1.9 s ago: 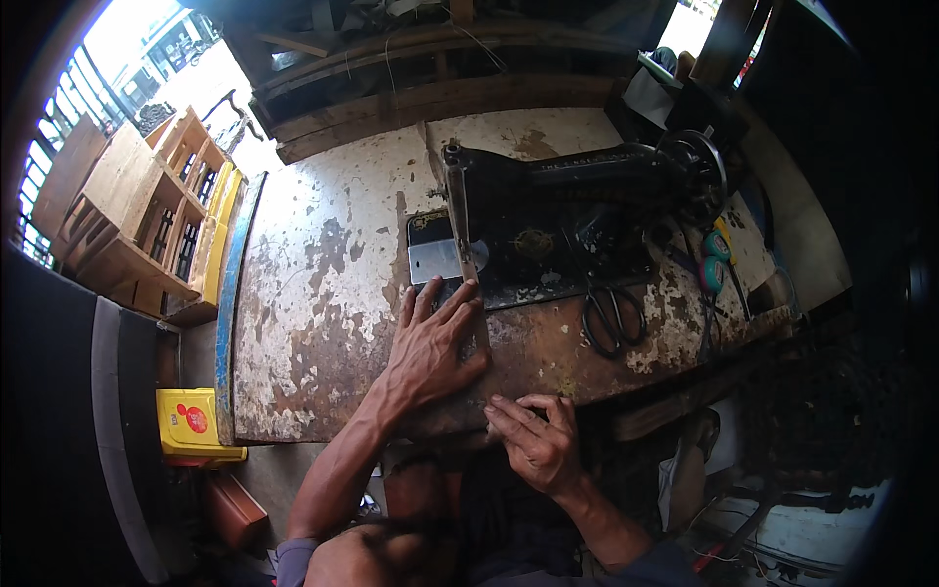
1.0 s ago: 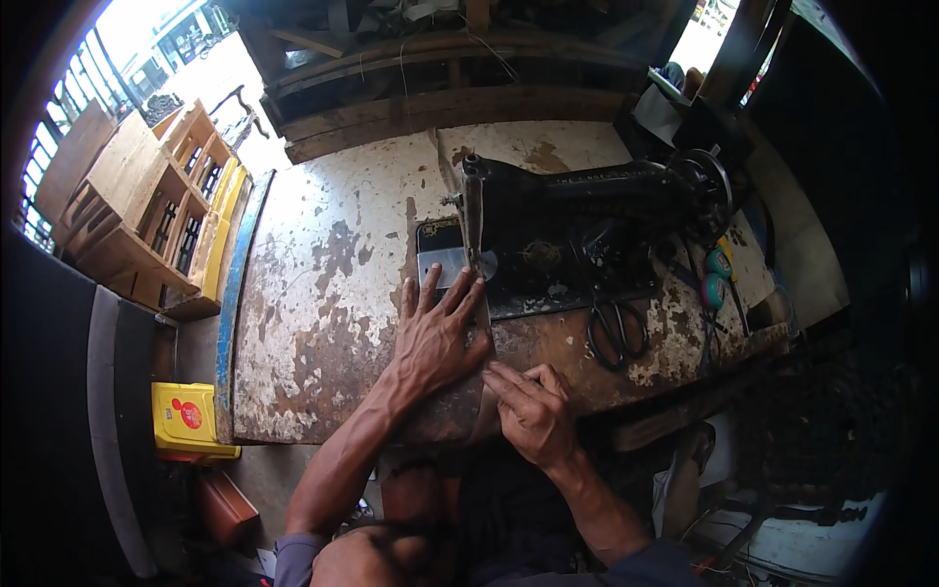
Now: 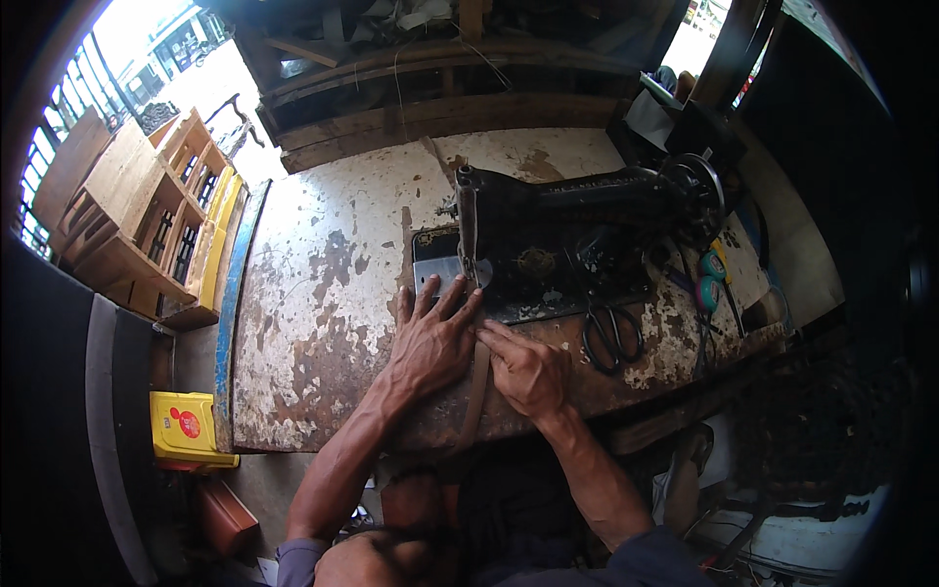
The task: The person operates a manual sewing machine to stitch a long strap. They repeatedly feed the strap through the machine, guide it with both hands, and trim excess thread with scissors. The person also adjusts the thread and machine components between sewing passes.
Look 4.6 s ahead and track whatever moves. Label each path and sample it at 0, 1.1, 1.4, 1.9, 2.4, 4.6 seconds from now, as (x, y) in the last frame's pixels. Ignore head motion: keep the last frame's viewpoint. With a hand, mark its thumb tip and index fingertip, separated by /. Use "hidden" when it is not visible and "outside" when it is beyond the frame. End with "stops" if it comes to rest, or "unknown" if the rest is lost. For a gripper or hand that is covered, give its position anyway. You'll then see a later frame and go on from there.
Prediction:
large black scissors: (603, 316) (603, 316) (603, 316) (603, 316) (603, 316) (609, 375)
left hand: (466, 330)/(475, 290) (465, 328)/(472, 287) (300, 514)/(366, 493) (411, 479)/(422, 472) (509, 493)/(513, 485) (527, 525)/(534, 518)
right hand: (495, 353)/(482, 329) (502, 306)/(494, 293) (509, 309)/(504, 296) (513, 316)/(506, 302) (520, 318)/(512, 306) (619, 425)/(627, 370)

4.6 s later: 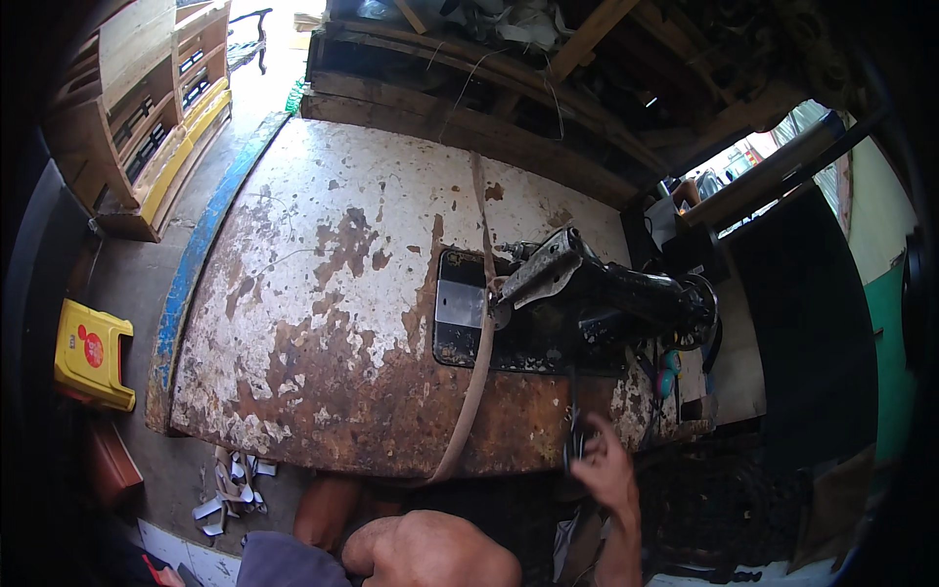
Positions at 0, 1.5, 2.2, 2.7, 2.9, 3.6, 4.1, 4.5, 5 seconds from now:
large black scissors: (574, 429) (559, 395) (566, 388) stops
left hand: (453, 547)/(457, 540) (347, 362)/(345, 316) (350, 344)/(343, 309) (572, 463)/(597, 449) (527, 524)/(533, 516) (449, 488)/(448, 482) (493, 533)/(483, 518) (398, 549)/(400, 538) (358, 374)/(352, 335)
right hand: (573, 472)/(586, 426) (559, 415)/(573, 380) (655, 364)/(648, 352) (568, 519)/(561, 516) (533, 567)/(524, 562) (688, 544)/(683, 544) (568, 525)/(590, 475) (544, 536)/(542, 524) (566, 315)/(549, 316)

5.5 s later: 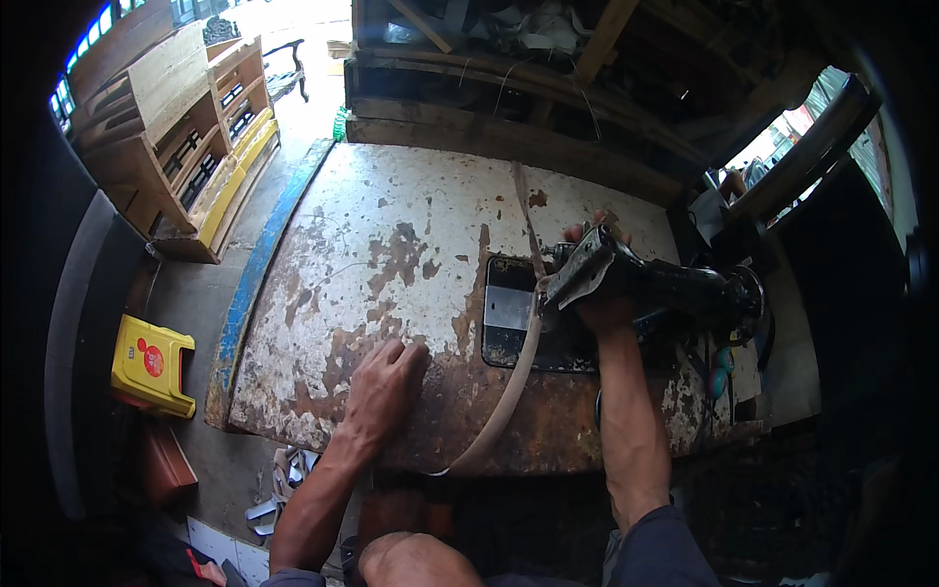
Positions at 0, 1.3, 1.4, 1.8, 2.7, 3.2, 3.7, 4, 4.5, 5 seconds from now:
silver bobbin case: hidden hidden hidden hidden (423, 417) (433, 419) hidden hidden hidden (403, 426)
left hand: (426, 365)/(424, 355) (318, 435)/(354, 447) (344, 411)/(392, 411) (405, 400)/(433, 377) (393, 401)/(435, 398) (407, 409)/(434, 398) (429, 414)/(446, 414) (425, 414)/(430, 397) (418, 418)/(425, 408) (380, 406)/(405, 411)
right hand: (568, 263)/(575, 230) (591, 416)/(584, 397) (556, 428)/(547, 405) (519, 445)/(514, 424) (436, 441)/(450, 404) (446, 430)/(449, 415) (461, 441)/(462, 435) (450, 452)/(453, 424) (454, 457)/(455, 448) (470, 478)/(470, 472)

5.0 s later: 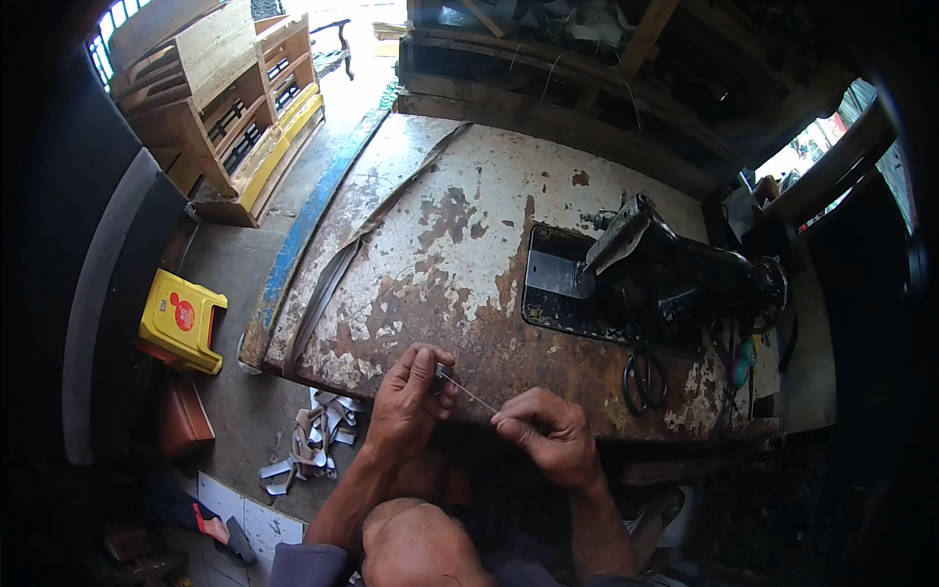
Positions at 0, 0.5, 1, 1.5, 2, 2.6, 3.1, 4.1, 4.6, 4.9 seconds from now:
small metal bobbin: hidden hidden hidden hidden hidden (540, 404) (533, 400) (517, 403) (544, 408) hidden
silver bobbin case: (440, 373) hidden hidden hidden (551, 420) (556, 414) (557, 406) (655, 395) (560, 412) (540, 409)
left hand: (420, 351)/(443, 359) (474, 475)/(471, 483) (493, 434)/(479, 425) (511, 490)/(519, 497) (543, 440)/(561, 413) (532, 418)/(542, 393) (530, 415)/(538, 391) (517, 415)/(519, 391) (539, 431)/(542, 395) (535, 425)/(540, 393)
right hand: (501, 427)/(501, 421) (595, 414)/(594, 411) (584, 406)/(586, 405) (536, 474)/(534, 455) (557, 425)/(546, 392) (555, 427)/(558, 400) (548, 422)/(562, 394) (647, 411)/(653, 381) (558, 422)/(570, 405) (549, 426)/(557, 413)

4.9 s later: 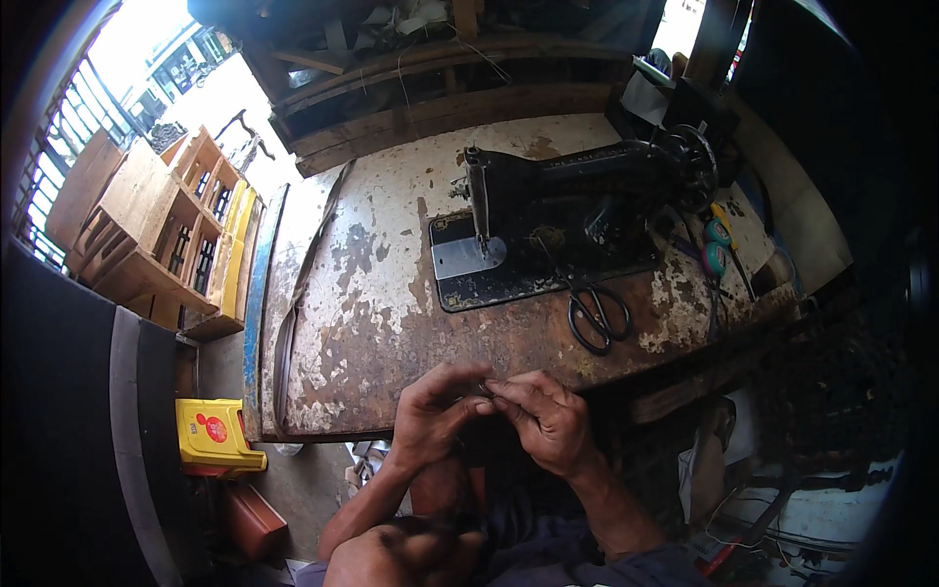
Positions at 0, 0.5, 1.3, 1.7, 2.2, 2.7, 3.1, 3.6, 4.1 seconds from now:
silver bobbin case: (483, 389) (475, 386) (459, 369) (450, 361) (453, 366) hidden hidden hidden hidden
left hand: (487, 406)/(481, 374) (465, 388)/(473, 370) (456, 370)/(461, 364) (442, 362)/(450, 357) (427, 352)/(446, 367) (484, 497)/(484, 486) (492, 460)/(484, 455) (564, 456)/(558, 451) (593, 461)/(591, 456)
right hand: (497, 402)/(496, 387) (507, 407)/(500, 394) (537, 422)/(535, 412) (542, 417)/(542, 409) (552, 395)/(552, 392) (583, 416)/(583, 407) (536, 376)/(532, 370) (548, 370)/(544, 361) (548, 372)/(542, 363)

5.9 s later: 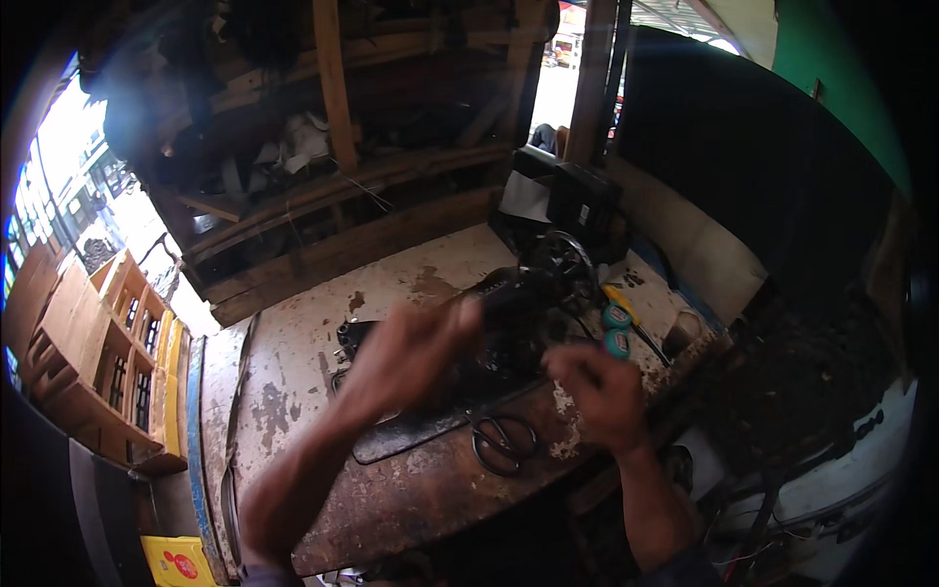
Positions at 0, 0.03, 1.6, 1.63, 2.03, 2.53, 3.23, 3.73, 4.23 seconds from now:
large black scissors: (487, 427) (487, 427) (487, 427) (487, 427) (487, 427) (487, 427) (487, 427) (488, 421) (387, 523)
left hand: (500, 339)/(488, 359) (501, 285)/(489, 305) (367, 386)/(379, 369) (368, 387)/(380, 372) (372, 368)/(376, 358) (326, 300)/(339, 302) (361, 507)/(344, 470) (311, 435)/(307, 433) (308, 433)/(304, 429)
right hand: (551, 373)/(548, 358) (567, 340)/(561, 327) (555, 368)/(550, 356) (556, 368)/(550, 356) (556, 363)/(550, 353) (549, 368)/(544, 354) (404, 507)/(401, 499) (506, 439)/(499, 393) (424, 536)/(367, 517)

